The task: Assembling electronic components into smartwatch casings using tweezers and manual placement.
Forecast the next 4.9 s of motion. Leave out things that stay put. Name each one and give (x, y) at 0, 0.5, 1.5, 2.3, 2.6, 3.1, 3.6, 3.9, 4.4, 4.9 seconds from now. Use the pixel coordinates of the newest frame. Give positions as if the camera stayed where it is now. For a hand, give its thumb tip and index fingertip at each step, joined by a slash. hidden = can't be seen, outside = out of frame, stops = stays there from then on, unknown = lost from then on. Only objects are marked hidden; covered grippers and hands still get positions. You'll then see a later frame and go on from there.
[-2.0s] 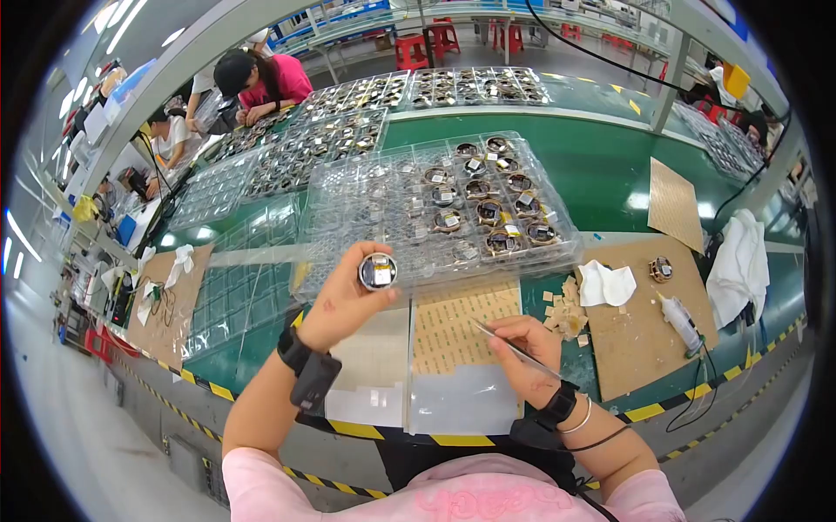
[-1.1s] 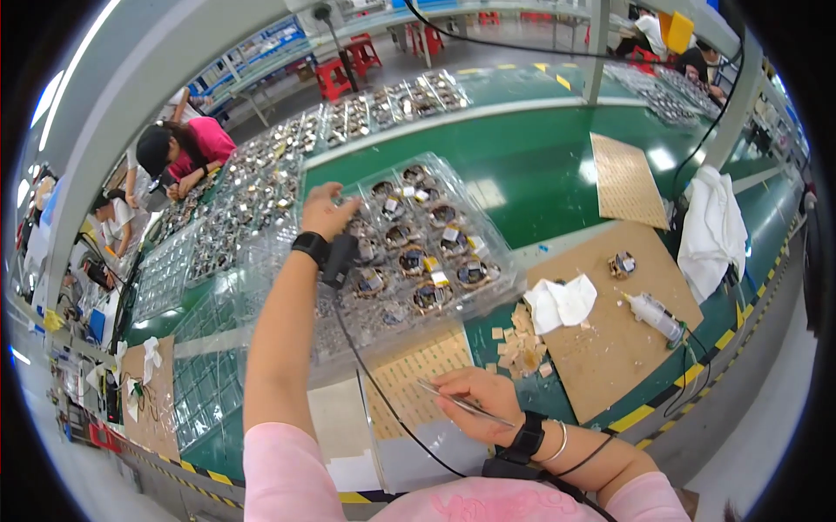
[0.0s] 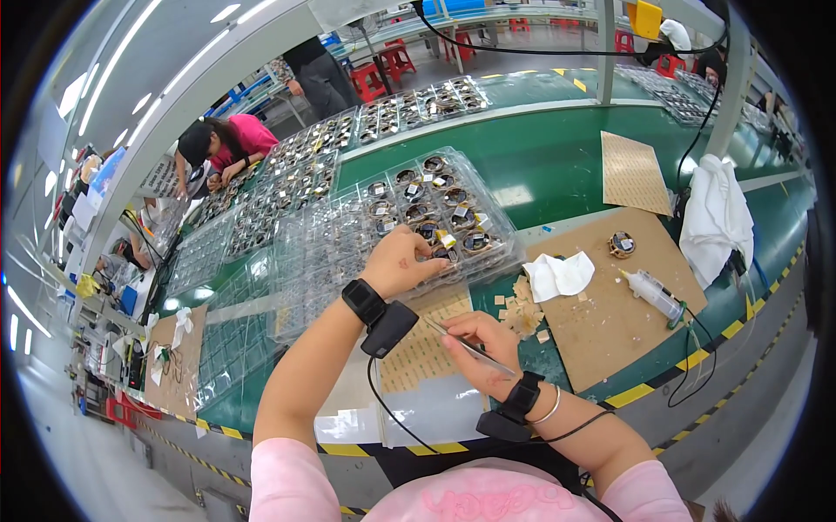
round gold smartwatch casing: (436, 254) (368, 260) (412, 354) (409, 360) (409, 359) (406, 357) (407, 358) (402, 356) (408, 359) (409, 359)
metal tweezers: (470, 347) (473, 351) (464, 342) (461, 366) (463, 361) (459, 351) (458, 357) (456, 362) (455, 373) (453, 385)
left hand: (440, 263)/(423, 255) (375, 267)/(373, 243) (423, 365)/(425, 335) (427, 371)/(426, 340) (426, 374)/(424, 339) (426, 373)/(423, 337) (421, 372)/(422, 334) (421, 369)/(410, 336) (424, 375)/(417, 342) (424, 374)/(418, 343)
right hand: (446, 340)/(453, 332) (445, 343)/(449, 331) (450, 344)/(448, 335) (442, 366)/(436, 356) (442, 365)/(439, 354) (439, 356)/(438, 348) (441, 362)/(440, 354) (440, 370)/(437, 356) (439, 380)/(432, 365) (443, 380)/(434, 370)

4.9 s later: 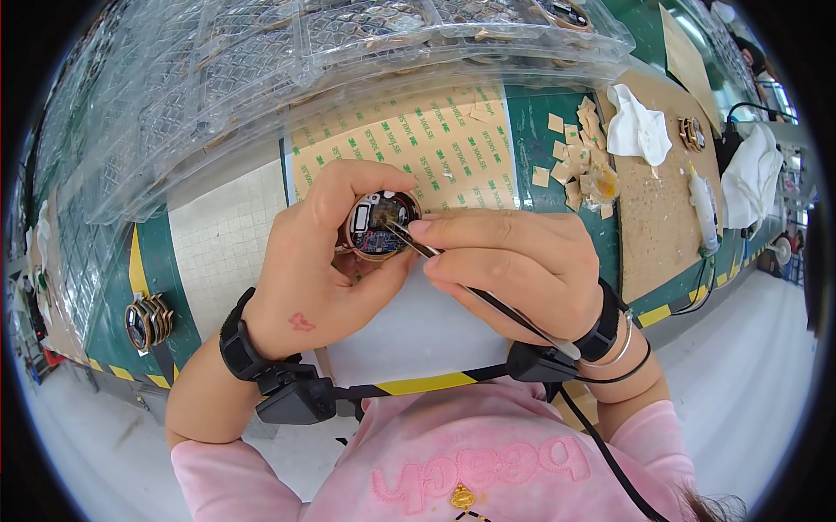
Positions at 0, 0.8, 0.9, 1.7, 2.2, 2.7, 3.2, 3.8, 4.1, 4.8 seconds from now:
round gold smartwatch casing: (383, 224) (358, 212) (360, 209) (403, 207) (404, 249) (405, 260) (401, 262) (397, 257) (397, 260) (397, 249)
metal tweezers: (483, 291) (524, 229) (519, 209) (556, 188) (541, 254) (530, 257) (523, 242) (520, 258) (520, 245) (528, 252)
left hand: (403, 249)/(401, 183) (384, 249)/(357, 158) (384, 249)/(366, 157) (414, 264)/(409, 163) (414, 301)/(429, 207) (411, 308)/(436, 220) (408, 312)/(429, 222) (406, 319)/(422, 214) (405, 321)/(418, 215) (405, 314)/(423, 206)
right hand: (449, 269)/(446, 256) (474, 250)/(464, 195) (481, 218)/(458, 182) (534, 195)/(524, 176) (470, 272)/(487, 243) (459, 274)/(470, 250) (457, 270)/(468, 246) (450, 267)/(458, 246) (451, 264)/(457, 245) (463, 261)/(471, 242)

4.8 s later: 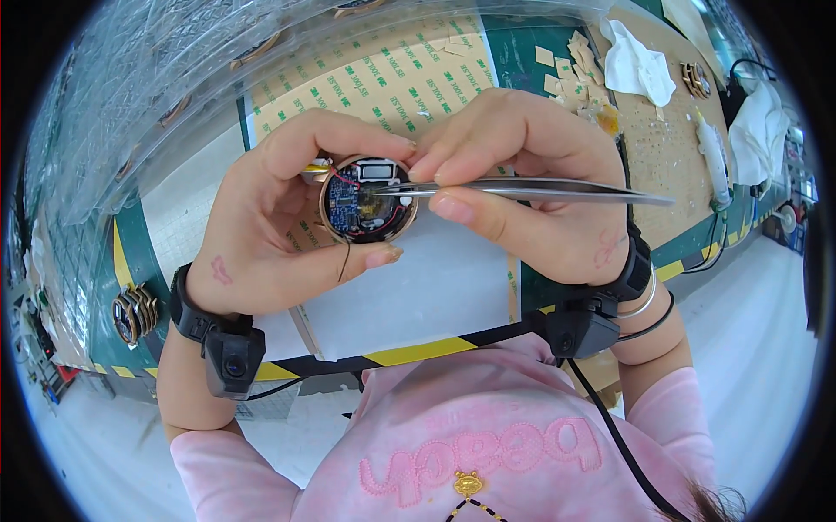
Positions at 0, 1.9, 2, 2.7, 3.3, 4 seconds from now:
round gold smartwatch casing: (368, 200) (339, 188) (339, 188) (336, 183) (345, 190) (351, 215)
metal tweezers: (522, 191) (503, 167) (503, 164) (507, 183) (494, 158) (501, 164)
left hand: (385, 275)/(394, 148) (380, 226)/(324, 134) (380, 228)/(323, 135) (392, 232)/(319, 129) (387, 227)/(318, 138) (395, 261)/(332, 155)
right hand: (446, 207)/(451, 182) (429, 180)/(435, 154) (430, 176)/(435, 152) (433, 201)/(446, 165) (434, 176)/(443, 150) (450, 192)/(459, 176)

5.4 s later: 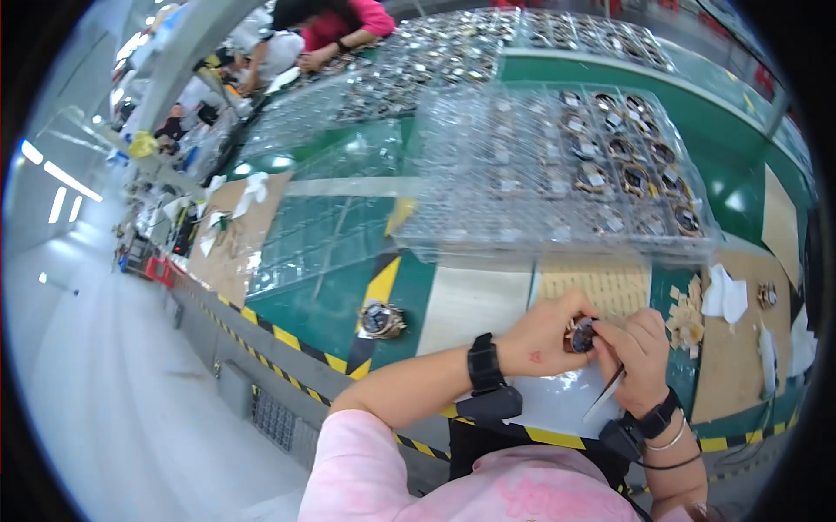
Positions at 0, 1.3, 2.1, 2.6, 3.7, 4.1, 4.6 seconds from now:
round gold smartwatch casing: (581, 334) (582, 335) (580, 337) (576, 336) (569, 321) stops
metal tweezers: (607, 389) (604, 381) (615, 381) (617, 382) (628, 386) (661, 342) (691, 334)
left hand: (587, 353)/(583, 313) (589, 353)/(590, 314) (589, 359)/(591, 321) (588, 361)/(589, 321) (577, 337)/(567, 296) (573, 344)/(566, 300) (574, 346)/(571, 300)
right hand: (600, 341)/(601, 327) (594, 345)/(595, 341) (594, 348)/(594, 347) (592, 351)/(595, 349) (604, 346)/(608, 344) (657, 320)/(660, 319) (690, 330)/(699, 328)

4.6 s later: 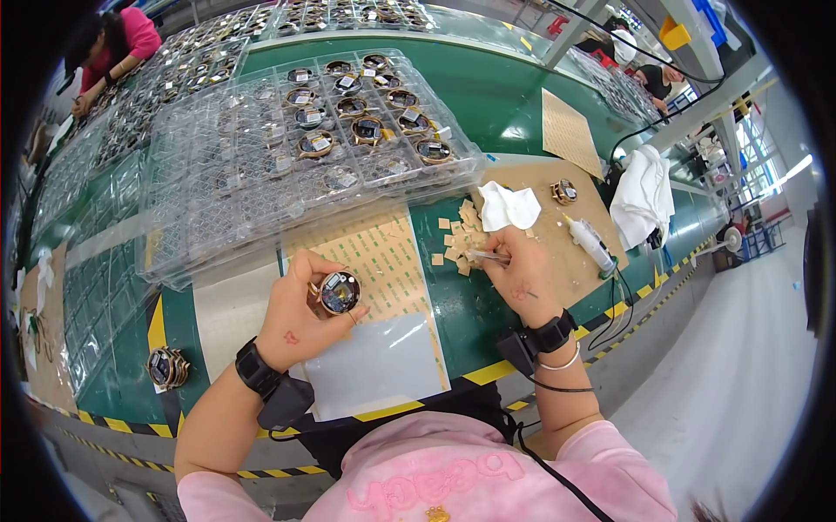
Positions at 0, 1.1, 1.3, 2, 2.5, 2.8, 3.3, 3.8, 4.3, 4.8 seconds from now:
metal tweezers: (489, 256) (422, 292) (418, 292) (417, 296) (415, 286) (418, 296) (420, 284) (420, 293) (466, 306) (399, 336)
right hand: (486, 253)/(496, 247) (376, 301)/(385, 285) (373, 302)/(382, 286) (372, 300)/(382, 286) (374, 296)/(383, 289) (372, 296)/(383, 290) (376, 296)/(383, 293) (379, 305)/(386, 300) (403, 282)/(392, 282) (382, 303)/(364, 289)

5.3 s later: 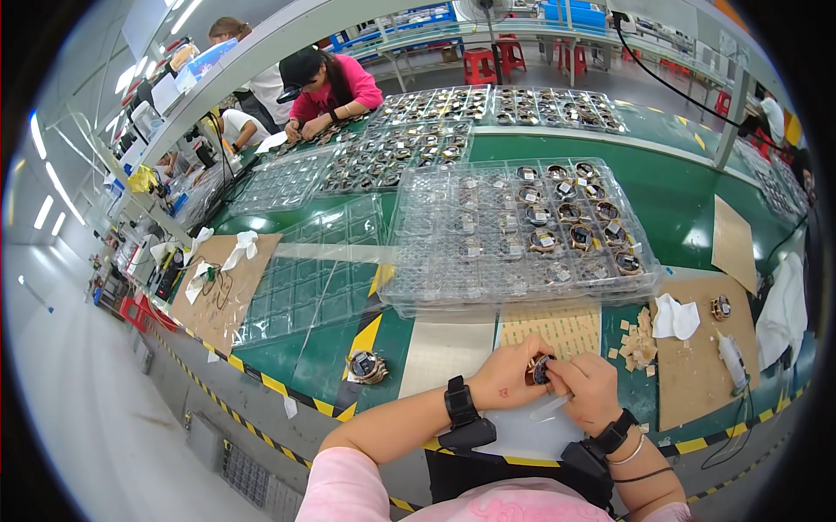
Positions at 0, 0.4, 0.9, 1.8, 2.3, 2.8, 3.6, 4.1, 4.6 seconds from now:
round gold smartwatch casing: (539, 369) (539, 370) (545, 372) (538, 357) (536, 352) (539, 356) (536, 352) (521, 353) (531, 352)
metal tweezers: (563, 399) (556, 398) (563, 395) (575, 406) (584, 397) (581, 398) (577, 397) (568, 395) (650, 360)
left hand: (550, 383)/(547, 351) (551, 384)/(546, 352) (552, 383)/(549, 353) (549, 376)/(544, 343) (551, 371)/(541, 333) (553, 375)/(546, 337) (550, 372)/(545, 333) (538, 376)/(531, 334) (542, 373)/(536, 333)
right hand: (556, 377)/(554, 366) (554, 376)/(555, 367) (556, 373)/(558, 370) (559, 385)/(561, 382) (568, 377)/(572, 371) (565, 376)/(568, 370) (561, 376)/(565, 368) (562, 370)/(565, 367) (645, 355)/(652, 354)

